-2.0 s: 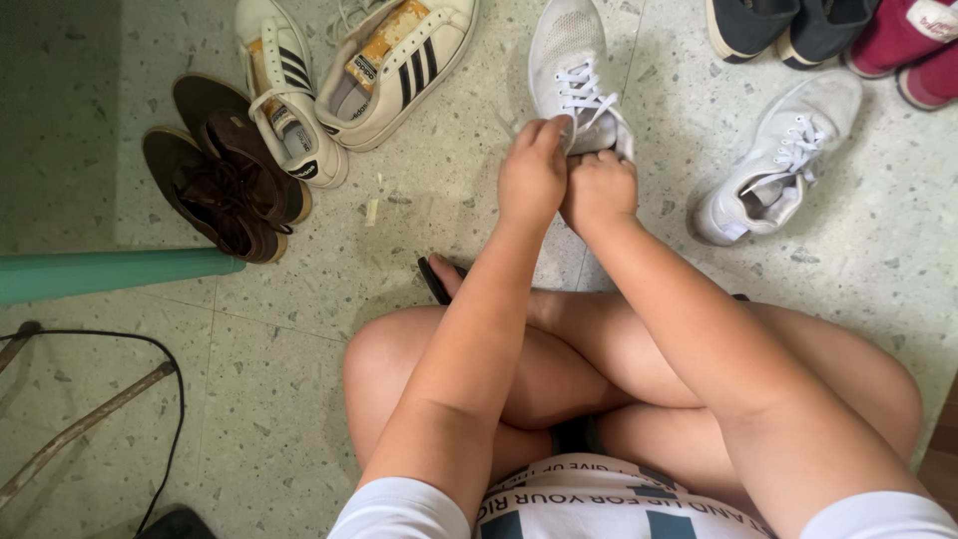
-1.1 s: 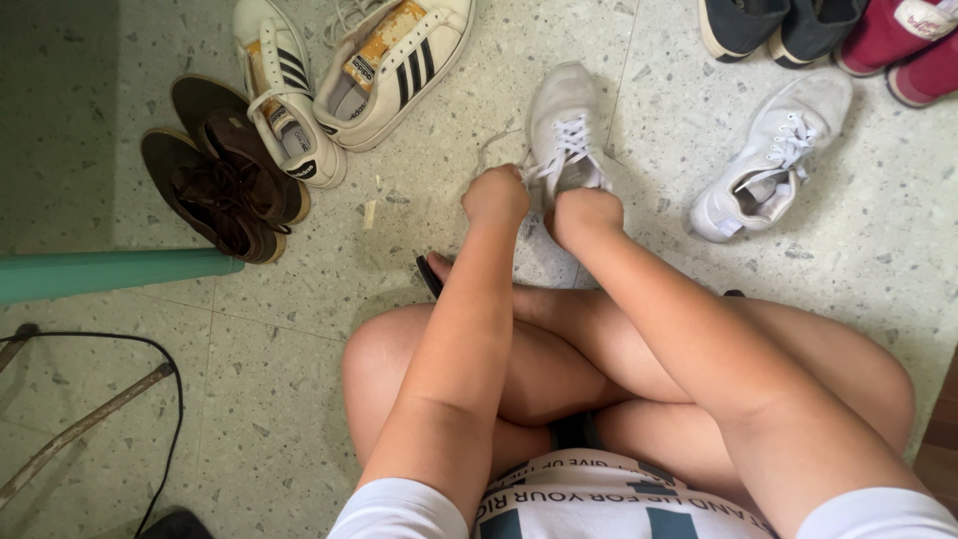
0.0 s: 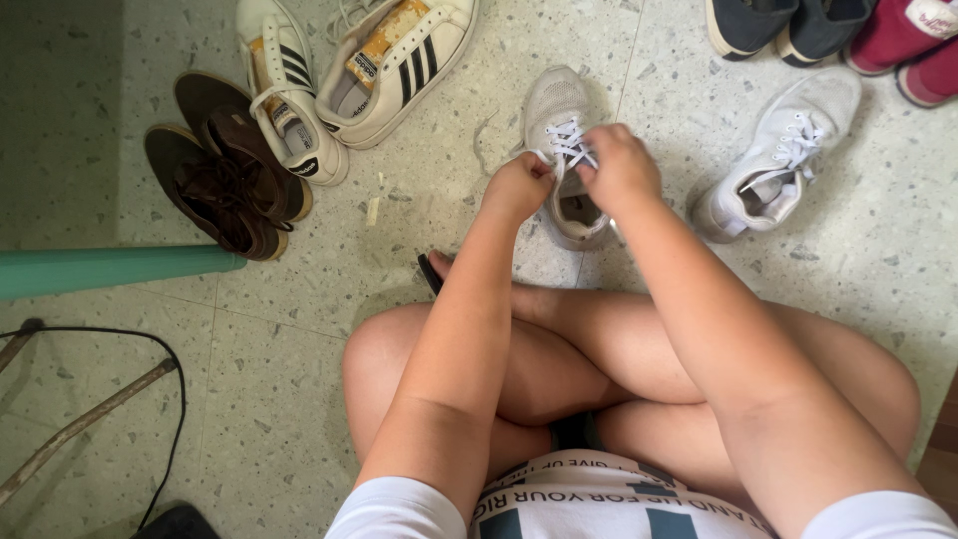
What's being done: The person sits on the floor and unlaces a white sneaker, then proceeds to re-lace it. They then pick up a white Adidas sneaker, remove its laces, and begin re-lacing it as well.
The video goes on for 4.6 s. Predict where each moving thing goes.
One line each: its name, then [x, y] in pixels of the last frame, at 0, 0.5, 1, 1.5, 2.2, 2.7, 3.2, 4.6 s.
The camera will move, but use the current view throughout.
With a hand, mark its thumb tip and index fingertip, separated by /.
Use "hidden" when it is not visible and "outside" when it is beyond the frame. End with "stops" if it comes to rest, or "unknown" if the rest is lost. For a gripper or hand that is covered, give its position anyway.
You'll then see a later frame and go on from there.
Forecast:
white mesh sneaker: [564, 153] [566, 96] [563, 82] [581, 92] [569, 108] [563, 106] [561, 104] [603, 93]
white shoelace: [564, 145] [565, 114] [563, 111] [584, 95] [571, 108] [563, 115] [562, 113] [584, 112]
left hand: [551, 179]/[544, 175] [545, 160]/[540, 161] [551, 153]/[545, 152] [552, 141]/[557, 126] [546, 138]/[548, 140] [532, 151]/[520, 148] [543, 145]/[537, 141] [451, 113]/[429, 101]
right hand: [580, 172]/[588, 143] [610, 145]/[620, 120] [620, 125]/[631, 93] [609, 126]/[612, 128] [603, 134]/[605, 138] [598, 141]/[602, 136] [601, 146]/[607, 126] [640, 130]/[647, 113]

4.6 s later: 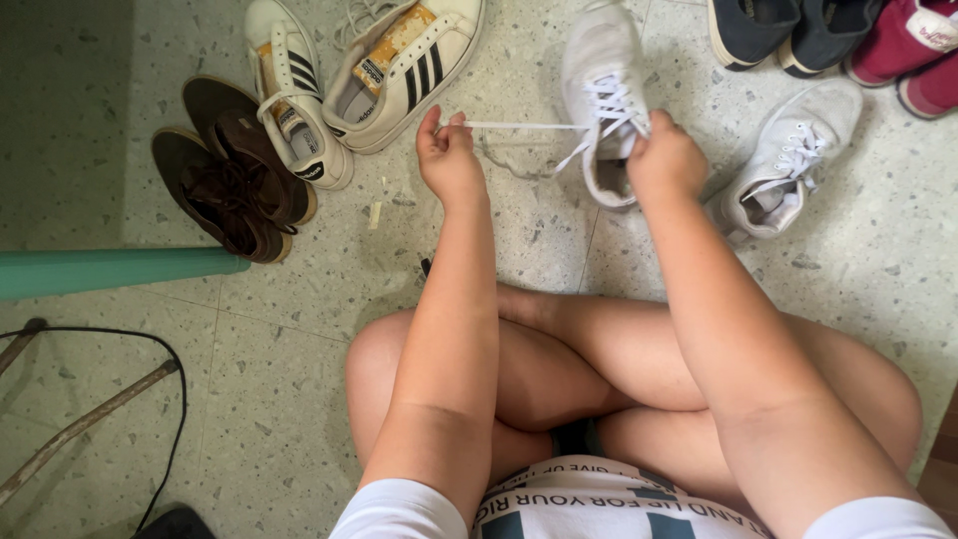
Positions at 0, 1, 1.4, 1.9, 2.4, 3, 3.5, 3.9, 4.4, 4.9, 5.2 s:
white mesh sneaker: [606, 102] [605, 128] [602, 126] [597, 129] [603, 135] [603, 135] [603, 135] [603, 135] [605, 140] [558, 145] [551, 147]
white shoelace: [587, 120] [517, 97] [578, 126] [590, 129] [594, 132] [578, 132] [581, 129] [574, 128] [617, 125] [572, 144] [564, 149]
left hand: [456, 119]/[435, 106] [465, 87]/[428, 72] [535, 134]/[535, 107] [569, 146]/[568, 153] [556, 150]/[547, 170] [552, 147]/[543, 159] [539, 140]/[535, 159] [513, 104]/[514, 124] [528, 103]/[537, 86] [569, 169]/[565, 169] [566, 175]/[561, 180]
right hand: [642, 138]/[650, 122] [589, 158]/[587, 160] [578, 155]/[575, 148] [584, 148]/[580, 137] [643, 116]/[635, 112] [567, 165]/[561, 127] [604, 125]/[600, 121] [588, 140]/[591, 126] [638, 147]/[641, 146] [592, 168]/[583, 173] [585, 175]/[572, 177]

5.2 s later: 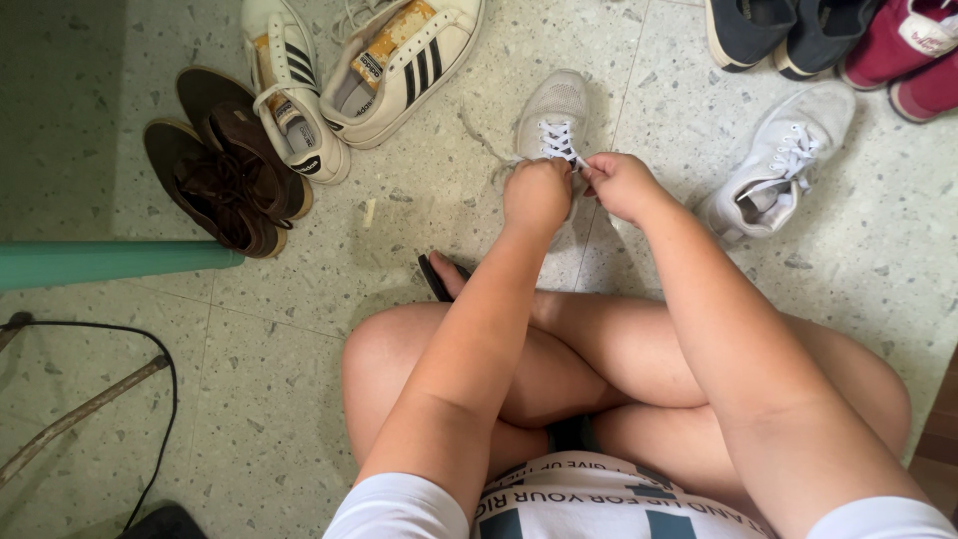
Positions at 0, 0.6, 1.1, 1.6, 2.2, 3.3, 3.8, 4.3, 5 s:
white mesh sneaker: [552, 145] [550, 145] [551, 147] [552, 148] [552, 154] [546, 154] [546, 154] [553, 151] [566, 77]
white shoelace: [564, 147] [561, 146] [566, 148] [566, 148] [581, 163] [551, 148] [553, 145] [558, 144] [571, 89]
left hand: [567, 173]/[561, 178] [569, 171]/[566, 176] [570, 171]/[560, 177] [568, 169]/[558, 176] [542, 163]/[537, 157] [504, 179]/[494, 168] [540, 180]/[536, 167] [539, 178]/[538, 153] [526, 143]/[519, 97]
right hand: [585, 174]/[572, 176] [589, 169]/[578, 173] [606, 163]/[605, 161] [633, 142]/[634, 121] [676, 175]/[680, 168] [608, 168]/[611, 171] [585, 167]/[584, 163] [584, 170]/[584, 166] [593, 135]/[598, 132]

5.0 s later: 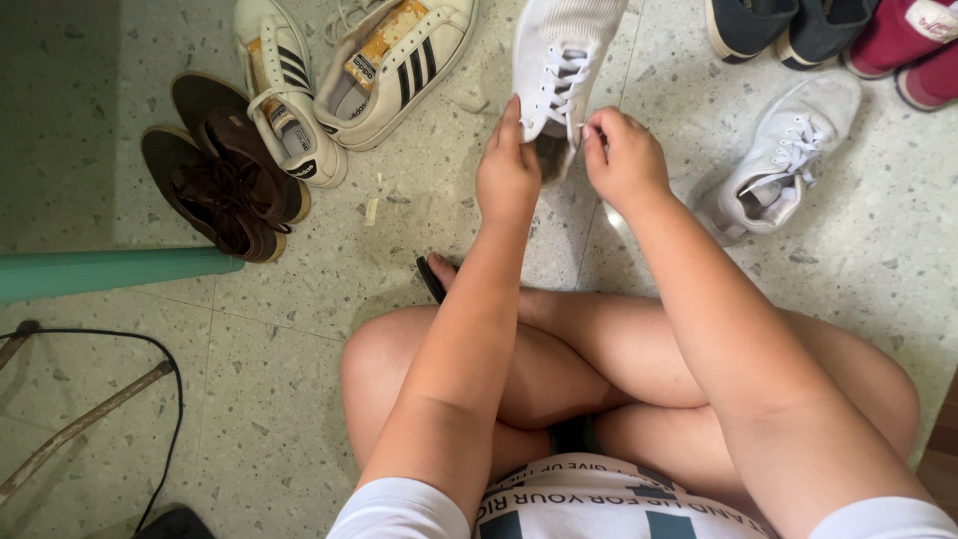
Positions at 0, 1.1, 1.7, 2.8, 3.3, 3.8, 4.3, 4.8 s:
white mesh sneaker: [560, 75] [591, 74] [604, 77] [567, 80] [557, 81] [580, 86] [567, 152] [559, 153]
white shoelace: [564, 87] [591, 85] [601, 89] [563, 88] [557, 86] [579, 96] [569, 143] [562, 141]
left hand: [521, 142]/[513, 96] [545, 139]/[542, 96] [547, 146]/[551, 104] [522, 133]/[518, 100] [516, 131]/[509, 101] [532, 137]/[524, 109] [556, 185]/[537, 182] [544, 176]/[531, 168]
right hand: [587, 133]/[592, 129] [585, 125]/[590, 118] [589, 127]/[596, 122] [592, 130]/[596, 118] [582, 132]/[579, 124] [603, 136]/[595, 139] [592, 151]/[593, 158] [587, 166]/[595, 166]

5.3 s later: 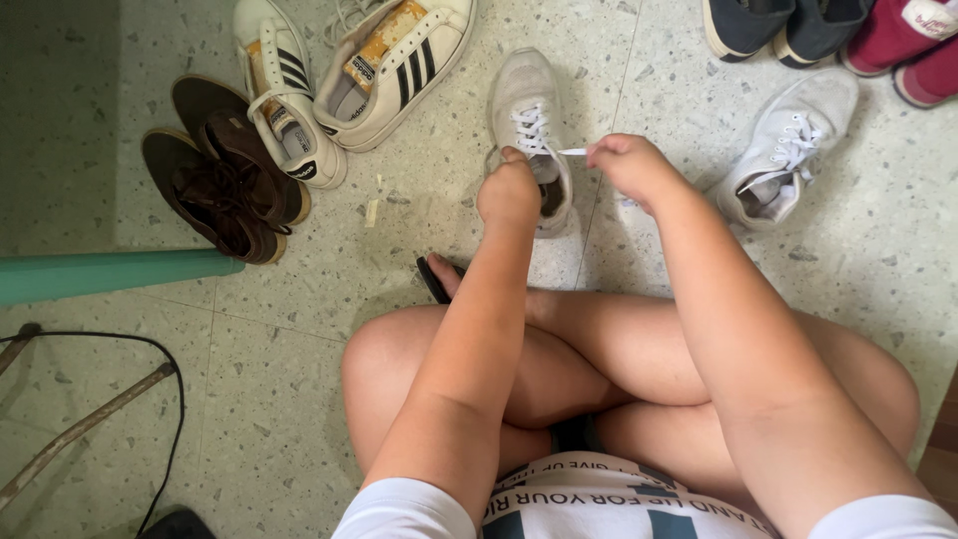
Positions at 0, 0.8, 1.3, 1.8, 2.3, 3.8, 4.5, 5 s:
white mesh sneaker: [528, 138] [584, 127] [583, 134] [572, 154] stops
white shoelace: [545, 141] [592, 122] [606, 129] [612, 120] [610, 126] [612, 117] [595, 118] [590, 114]
left hand: [518, 179]/[502, 148] [509, 115]/[504, 144] [565, 120]/[580, 99] [601, 138]/[615, 103] [571, 150]/[618, 78] [564, 149]/[550, 110] [541, 95]/[543, 125] [567, 92]/[571, 145]
right hand: [589, 157]/[584, 163] [654, 103]/[651, 128] [673, 82]/[672, 105] [620, 142]/[618, 139] [627, 116]/[622, 99] [629, 103]/[633, 95] [638, 93]/[642, 91] [614, 121]/[615, 103]

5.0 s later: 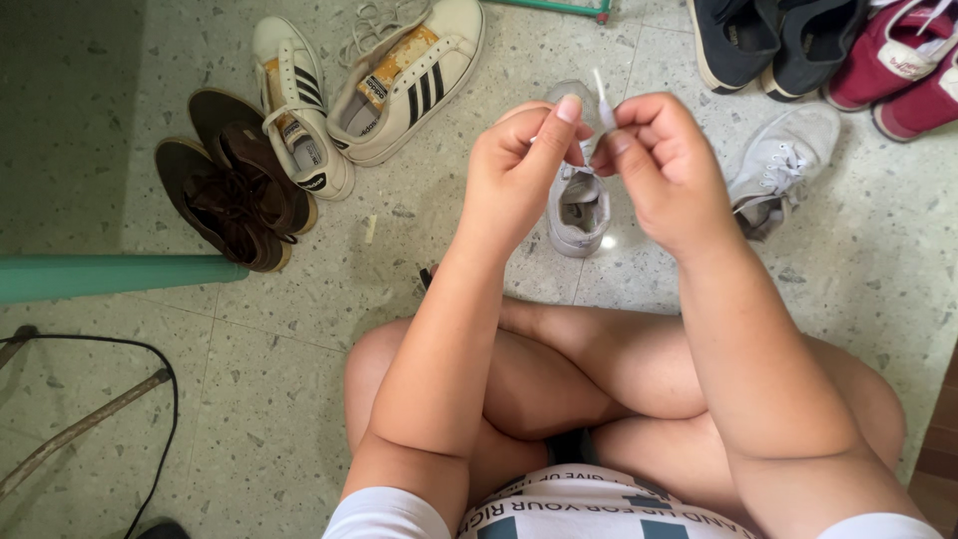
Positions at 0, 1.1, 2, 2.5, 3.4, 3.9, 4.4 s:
white shoelace: [593, 132] [591, 190] [589, 174] [587, 175] [582, 184] [586, 169] [571, 181]
left hand: [573, 109]/[575, 158] [584, 185]/[582, 165] [574, 207]/[575, 208] [571, 183]/[576, 214] [583, 191]/[578, 214] [594, 201]/[593, 222] [574, 181]/[587, 200]
right hand: [614, 140]/[615, 124] [585, 201]/[588, 192] [612, 120]/[616, 109] [608, 178]/[602, 157] [598, 186]/[582, 173] [603, 162]/[629, 127] [585, 186]/[583, 180]

